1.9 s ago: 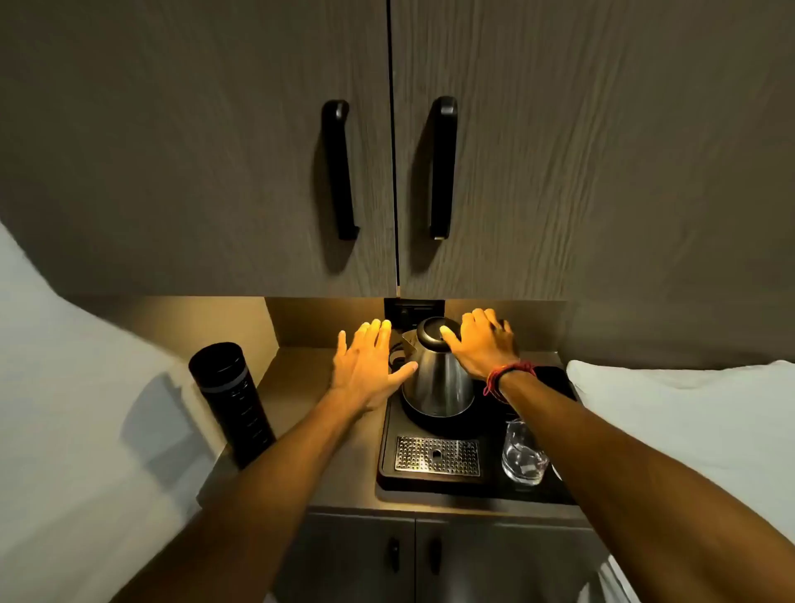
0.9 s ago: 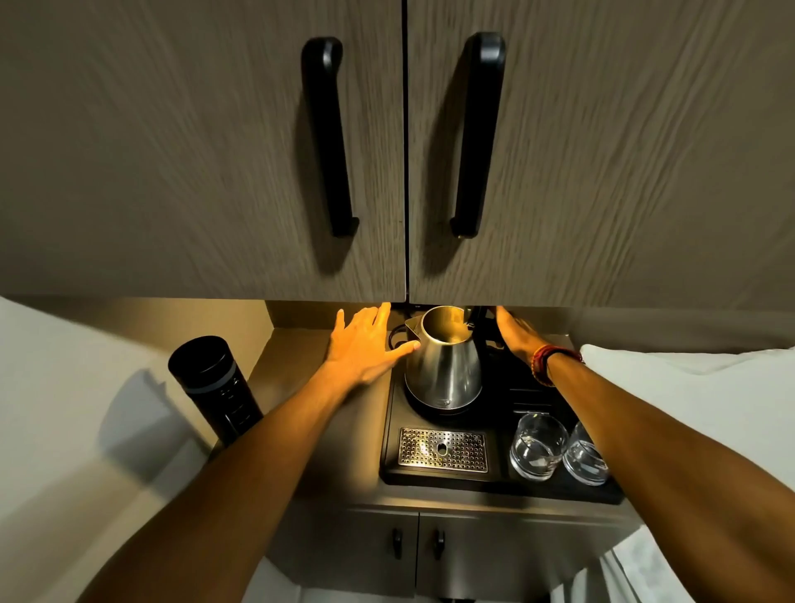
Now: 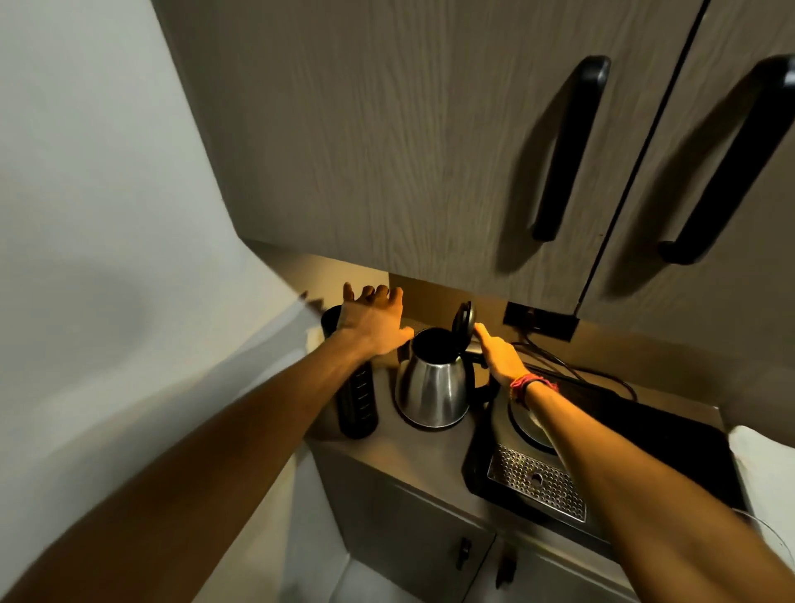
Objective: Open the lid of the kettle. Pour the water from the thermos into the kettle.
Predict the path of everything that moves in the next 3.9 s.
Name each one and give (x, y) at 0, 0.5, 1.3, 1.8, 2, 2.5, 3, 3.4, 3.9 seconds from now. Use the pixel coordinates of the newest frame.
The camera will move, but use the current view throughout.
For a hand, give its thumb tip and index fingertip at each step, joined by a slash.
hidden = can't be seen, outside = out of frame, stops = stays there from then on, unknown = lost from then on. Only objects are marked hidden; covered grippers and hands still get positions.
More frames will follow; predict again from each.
round black thermos cap: (333, 321) (350, 319) (430, 428) (428, 450) (422, 451) stops
left hand: (406, 330)/(392, 295) (372, 329)/(352, 303) (441, 447)/(428, 404) (446, 445)/(422, 406) (416, 360)/(386, 333) (380, 380)/(347, 348) (393, 380)/(372, 353) (399, 387)/(373, 351) (394, 386)/(374, 347)
right hand: (475, 344)/(471, 324) (469, 340)/(479, 322) (471, 338)/(486, 319) (469, 335)/(484, 315) (468, 333)/(482, 310) (469, 334)/(485, 310) stops

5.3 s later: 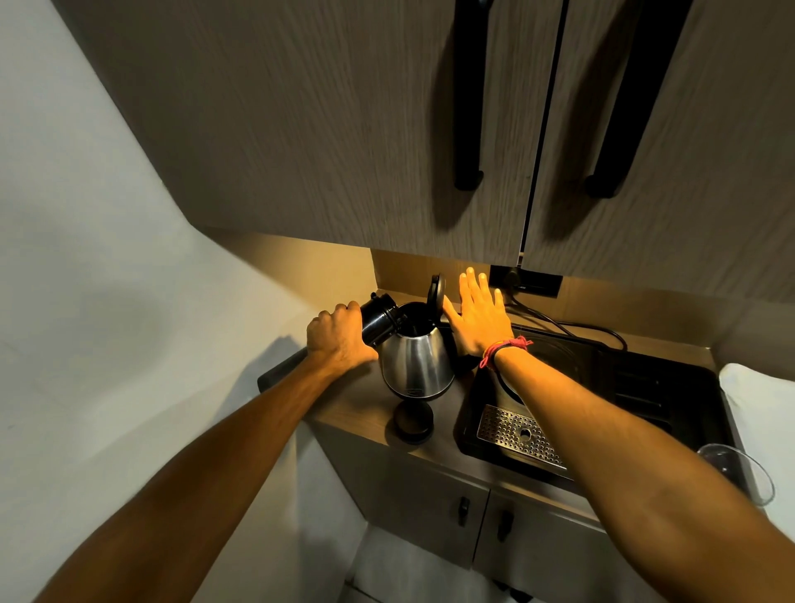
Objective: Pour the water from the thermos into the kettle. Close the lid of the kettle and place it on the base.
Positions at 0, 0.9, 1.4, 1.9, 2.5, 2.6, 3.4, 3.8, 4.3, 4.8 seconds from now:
black thermos bottle: (330, 343) (356, 356) (340, 352) (328, 356) (328, 356) (328, 356) (328, 356) (328, 356) (332, 356) (339, 344)
round black thermos cap: (414, 419) (414, 419) (414, 419) (414, 419) (414, 419) (414, 419) (411, 401) (329, 279) (331, 294) (325, 299)
left hand: (372, 353)/(351, 315) (382, 346)/(356, 322) (365, 348)/(330, 325) (373, 305)/(354, 263) (408, 357)/(399, 302) (408, 358)/(399, 303) (424, 412)/(399, 378) (346, 293)/(313, 255) (323, 316)/(340, 282) (385, 308)/(401, 260)
right hand: (445, 299)/(466, 275) (445, 302)/(465, 278) (431, 303)/(437, 288) (411, 306)/(429, 295) (419, 315)/(421, 294) (418, 314)/(421, 294) (414, 365)/(408, 327) (348, 345)/(358, 295) (328, 345)/(345, 312) (392, 338)/(408, 286)

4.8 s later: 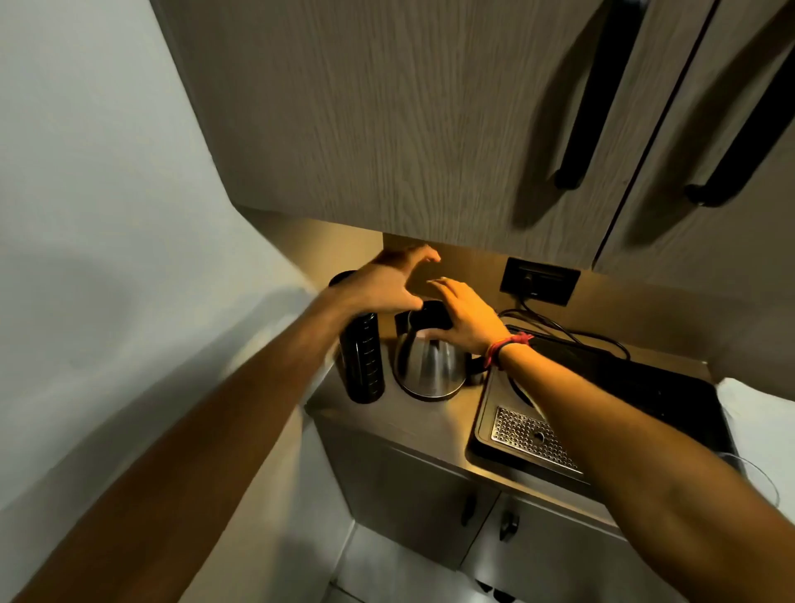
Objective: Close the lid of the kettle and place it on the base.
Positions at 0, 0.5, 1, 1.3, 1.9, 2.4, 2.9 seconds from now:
stainless steel kettle: (431, 357) (436, 356) (500, 321) (553, 338) (570, 353) (570, 359) (570, 360)
left hand: (417, 304)/(436, 257) (452, 359)/(430, 299) (526, 313)/(496, 282) (586, 334)/(549, 301) (602, 351)/(571, 299) (603, 356)/(576, 295) (596, 350)/(560, 287)
right hand: (417, 334)/(433, 285) (467, 335)/(472, 322) (544, 293)/(546, 296) (606, 317)/(601, 313) (616, 332)/(617, 319) (622, 340)/(624, 324) (627, 359)/(654, 312)

